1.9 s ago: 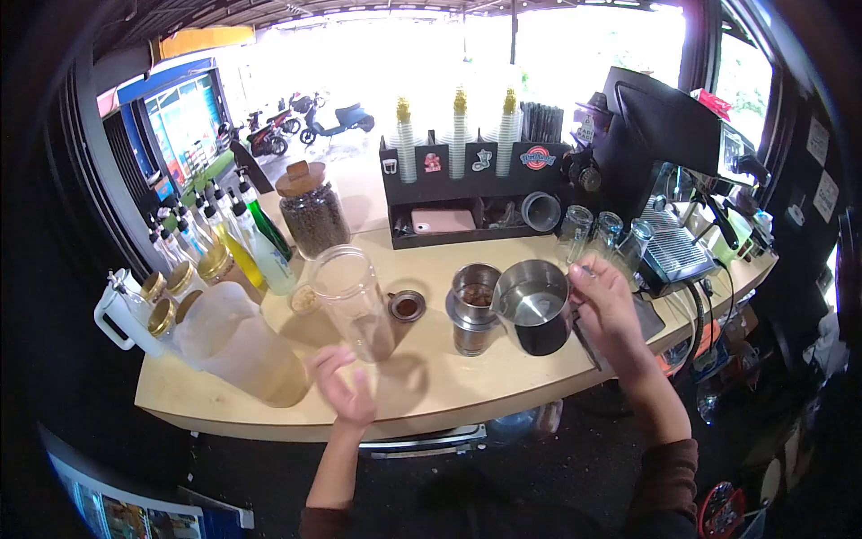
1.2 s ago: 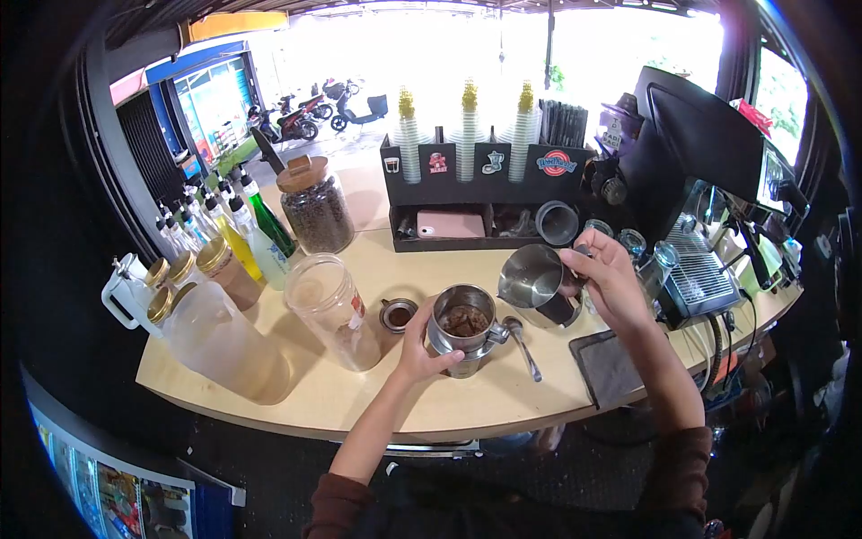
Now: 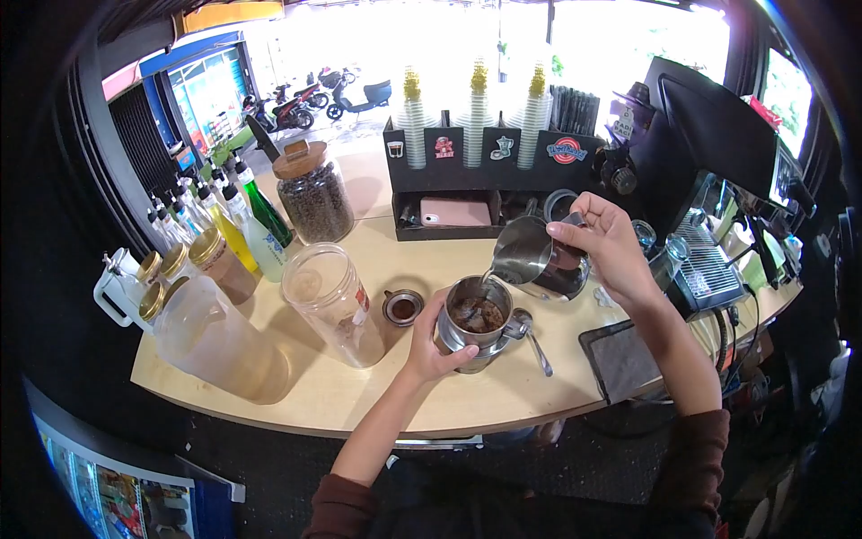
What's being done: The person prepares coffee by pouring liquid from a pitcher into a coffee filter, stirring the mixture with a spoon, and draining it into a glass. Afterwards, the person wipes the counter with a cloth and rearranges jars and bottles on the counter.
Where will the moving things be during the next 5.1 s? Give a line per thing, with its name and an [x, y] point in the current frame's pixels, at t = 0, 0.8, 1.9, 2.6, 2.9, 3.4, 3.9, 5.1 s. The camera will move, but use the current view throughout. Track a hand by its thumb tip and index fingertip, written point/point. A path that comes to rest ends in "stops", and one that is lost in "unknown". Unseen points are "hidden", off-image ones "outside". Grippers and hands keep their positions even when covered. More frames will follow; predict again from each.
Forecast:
stainless steel pitcher: [539, 259] [546, 255] [625, 306] [573, 309] [616, 328] stops
metal spoon: [535, 344] [535, 344] [535, 344] [535, 344] [535, 344] [533, 323] [558, 333] [504, 309]
left hand: [476, 348]/[464, 290] [476, 349]/[463, 291] [475, 347]/[458, 290] [476, 348]/[462, 292] [473, 347]/[458, 291] [495, 342]/[466, 283] [495, 322]/[463, 266] [494, 338]/[475, 262]
right hand: [549, 223]/[576, 223] [554, 212]/[579, 212] [597, 251]/[612, 252] [591, 283]/[593, 294] [554, 333]/[561, 328] [551, 344]/[552, 335] [561, 331]/[557, 341] [544, 329]/[535, 315]

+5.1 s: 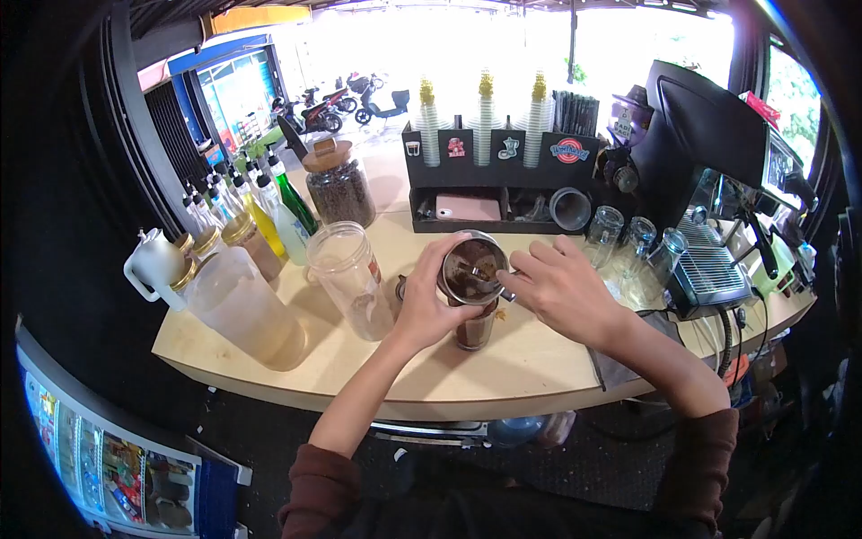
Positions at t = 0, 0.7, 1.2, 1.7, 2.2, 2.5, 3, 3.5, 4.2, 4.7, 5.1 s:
metal spoon: [490, 275] [486, 279] [487, 275] [483, 276] [490, 279] [490, 279] [483, 276] [485, 274] [472, 272] [476, 272] [481, 279]
left hand: [485, 305]/[467, 235] [477, 314]/[474, 247] [477, 312]/[477, 245] [478, 317]/[480, 250] [476, 319]/[478, 251] [474, 319]/[476, 250] [474, 318]/[474, 250] [471, 317]/[475, 247] [483, 305]/[445, 243] [492, 306]/[448, 246] [475, 308]/[460, 240]
right hand: [526, 295]/[518, 282] [522, 303]/[500, 283] [511, 298]/[504, 288] [506, 294]/[502, 282] [518, 294]/[513, 285] [515, 306]/[509, 297] [506, 305]/[500, 292] [523, 285]/[510, 278] [503, 289]/[498, 280] [506, 294]/[498, 277] [523, 298]/[507, 284]

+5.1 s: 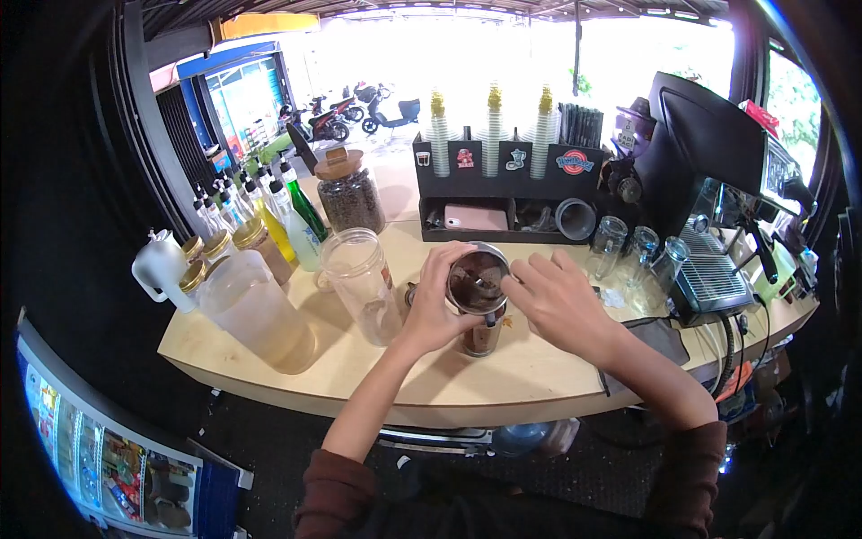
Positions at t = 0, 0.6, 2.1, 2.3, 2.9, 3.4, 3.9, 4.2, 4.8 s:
metal spoon: [493, 283] [493, 289] [492, 276] [490, 274] [492, 280] [492, 289] [491, 278] [503, 283] [497, 263]
left hand: [484, 312]/[471, 247] [476, 316]/[487, 253] [505, 307]/[458, 256] [497, 307]/[457, 249] [481, 310]/[471, 248] [474, 313]/[487, 248] [491, 314]/[468, 252] [492, 316]/[469, 258] [495, 291]/[492, 266]
right hand: [531, 303]/[516, 288] [520, 295]/[516, 289] [508, 308]/[503, 293] [519, 303]/[513, 289] [519, 297]/[513, 286] [521, 289]/[513, 286] [514, 295]/[506, 282] [520, 279]/[519, 267] [506, 267]/[508, 256]

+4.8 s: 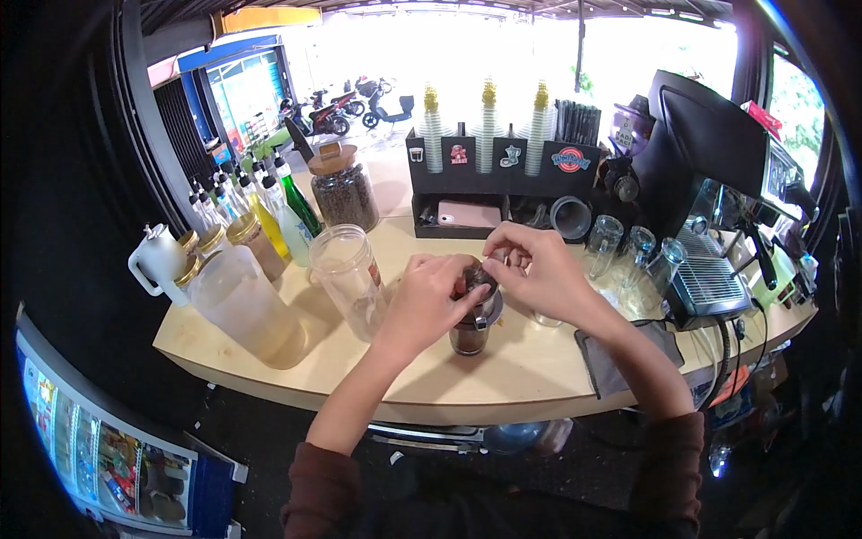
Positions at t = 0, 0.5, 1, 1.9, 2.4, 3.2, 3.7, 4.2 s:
stainless steel pitcher: [547, 315] [556, 296] [561, 296] [520, 238] [510, 233] [506, 226] [483, 224] [506, 223]
metal spoon: [482, 263] [447, 262] [427, 262] [423, 263] [424, 263] [400, 251] [385, 261] [392, 265]
left hand: [480, 291]/[478, 265] [450, 268]/[449, 261] [412, 257]/[413, 256] [403, 259]/[412, 256] [404, 260]/[413, 257] [378, 253]/[385, 245] [360, 261]/[369, 255] [368, 265]/[376, 257]
right hand: [491, 267]/[493, 255] [582, 297]/[586, 296] [589, 281]/[592, 296] [542, 215]/[562, 223] [529, 210]/[550, 216] [526, 203]/[548, 208] [504, 202]/[525, 208] [526, 203]/[551, 210]

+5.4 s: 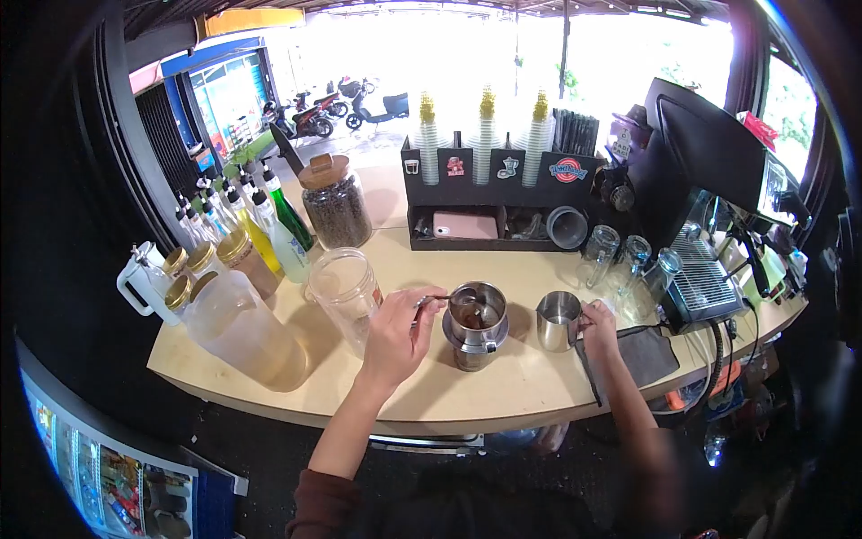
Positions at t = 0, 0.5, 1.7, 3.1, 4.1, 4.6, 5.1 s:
metal drip coffee filter: [475, 317] [475, 317] [475, 315] [467, 294] [469, 293] stops
metal spoon: [442, 298] [488, 321] [485, 307] [489, 330] [507, 345] [512, 335] [520, 315]
left hand: [434, 303]/[437, 294] [478, 319]/[486, 304] [479, 345]/[463, 291] [484, 326]/[448, 271] [476, 328]/[456, 265] [477, 332]/[465, 267] [471, 329]/[469, 268]
right hand: [581, 303]/[590, 312] [530, 334]/[527, 295] [498, 317]/[495, 304] [479, 345]/[480, 331] [491, 353]/[490, 339] [505, 335]/[500, 327] [517, 310]/[507, 305]

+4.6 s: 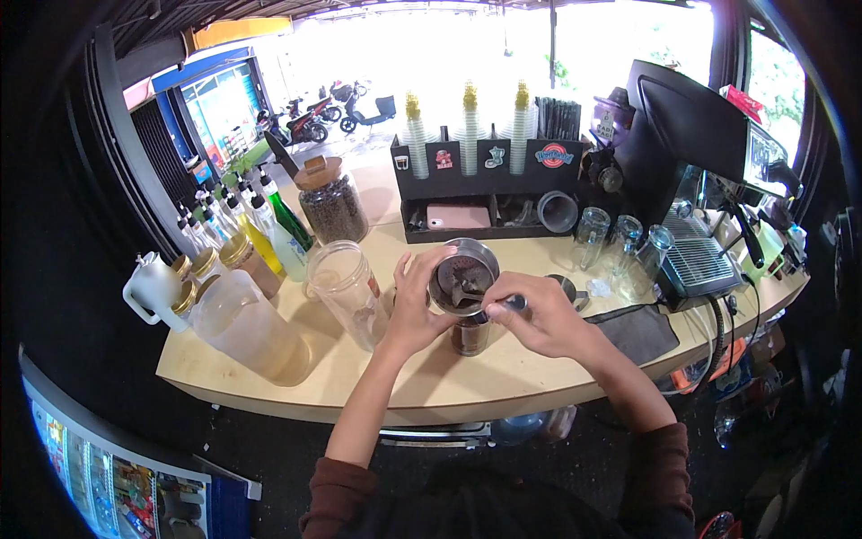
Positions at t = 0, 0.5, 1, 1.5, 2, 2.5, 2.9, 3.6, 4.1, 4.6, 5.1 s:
stainless steel pitcher: [560, 290] [560, 290] [560, 290] [560, 290] [560, 290] [560, 290] [560, 290] [560, 290] [553, 298] [543, 265] [528, 241]
metal spoon: [485, 296] [495, 281] [491, 273] [480, 266] [493, 268] [555, 258] [517, 319] [512, 333] stops
left hand: [468, 312]/[452, 250] [463, 310]/[456, 250] [461, 317]/[460, 256] [465, 320]/[462, 255] [461, 307]/[445, 244] [462, 292]/[441, 239] [461, 288]/[440, 235] [465, 309]/[456, 244] [463, 307]/[456, 245] [471, 308]/[463, 246] [473, 310]/[462, 248]
right hand: [491, 309]/[486, 302] [502, 286]/[493, 282] [498, 281]/[489, 281] [475, 265]/[485, 279] [511, 259]/[501, 279] [577, 270]/[566, 269] [533, 339]/[521, 329] [567, 308]/[564, 292] [581, 294]/[581, 304] [567, 258]/[575, 264] [536, 235]/[554, 238]

